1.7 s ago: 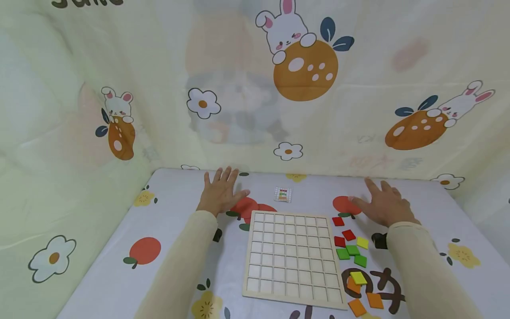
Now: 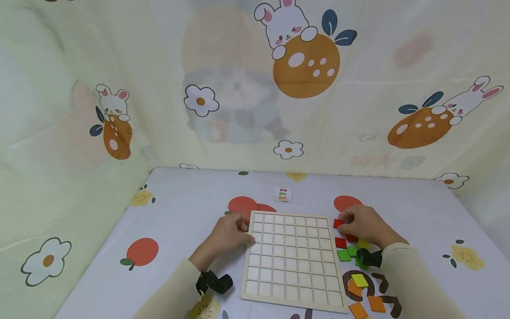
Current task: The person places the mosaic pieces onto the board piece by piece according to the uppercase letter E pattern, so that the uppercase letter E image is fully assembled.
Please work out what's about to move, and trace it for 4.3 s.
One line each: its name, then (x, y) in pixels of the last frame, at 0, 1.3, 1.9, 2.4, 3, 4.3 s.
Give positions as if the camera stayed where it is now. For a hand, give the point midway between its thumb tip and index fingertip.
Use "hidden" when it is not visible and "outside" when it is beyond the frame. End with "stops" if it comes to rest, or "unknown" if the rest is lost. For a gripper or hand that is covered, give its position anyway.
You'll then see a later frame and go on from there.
red square tile: (339, 223) (337, 221) (314, 225) (303, 229) stops
right hand: (343, 225) (340, 223) (318, 226) (309, 230) (307, 231) (307, 225)

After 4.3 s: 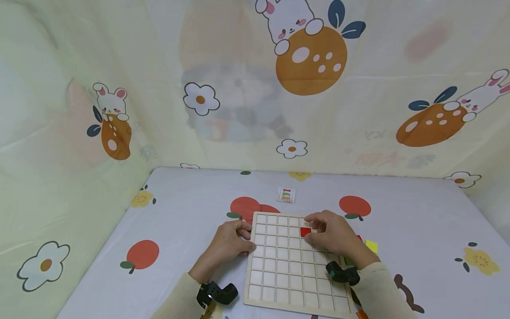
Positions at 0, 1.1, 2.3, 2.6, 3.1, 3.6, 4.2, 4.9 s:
red square tile: hidden (356, 239) (345, 232) (344, 234) (346, 237) (332, 231) (306, 228) (295, 229)
right hand: (312, 227) (359, 237) (347, 230) (346, 232) (350, 236) (336, 232) (313, 229) (302, 230)

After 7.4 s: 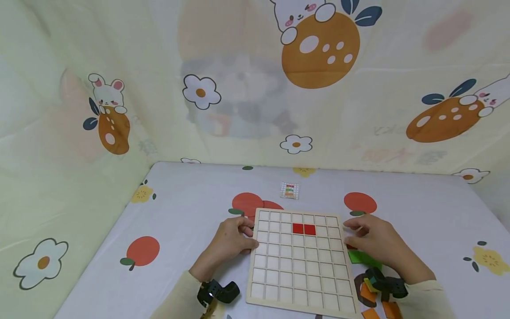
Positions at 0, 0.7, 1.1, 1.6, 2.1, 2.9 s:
red square tile: hidden (351, 244) (352, 242) (344, 234) (341, 234) (304, 227)
right hand: (348, 231) (354, 242) (355, 239) (348, 233) (344, 234) (310, 228)

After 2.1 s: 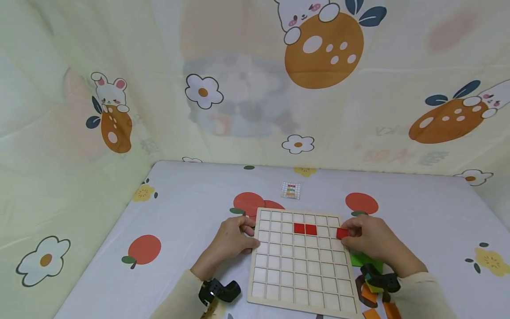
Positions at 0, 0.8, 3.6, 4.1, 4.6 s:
red square tile: (342, 234) (305, 227) (288, 226) stops
right hand: (345, 234) (311, 228) (296, 227) (296, 226) (323, 224)

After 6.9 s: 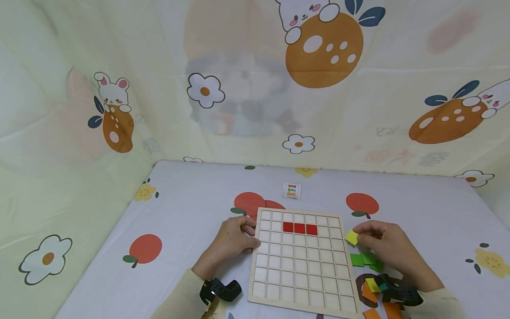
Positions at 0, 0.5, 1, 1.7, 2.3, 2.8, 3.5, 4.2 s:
yellow square tile: (352, 237) (318, 237) (296, 237) (289, 237) stops
right hand: (359, 232) (325, 230) (304, 232) (299, 233) (297, 238) (296, 237) (296, 238) (322, 232)

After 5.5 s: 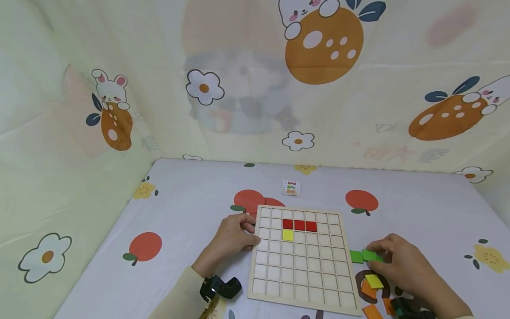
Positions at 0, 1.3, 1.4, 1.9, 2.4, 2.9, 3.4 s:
green square tile: (369, 255) (300, 245) (297, 245) (290, 245) stops
right hand: (371, 254) (306, 245) (303, 245) (297, 246) stops

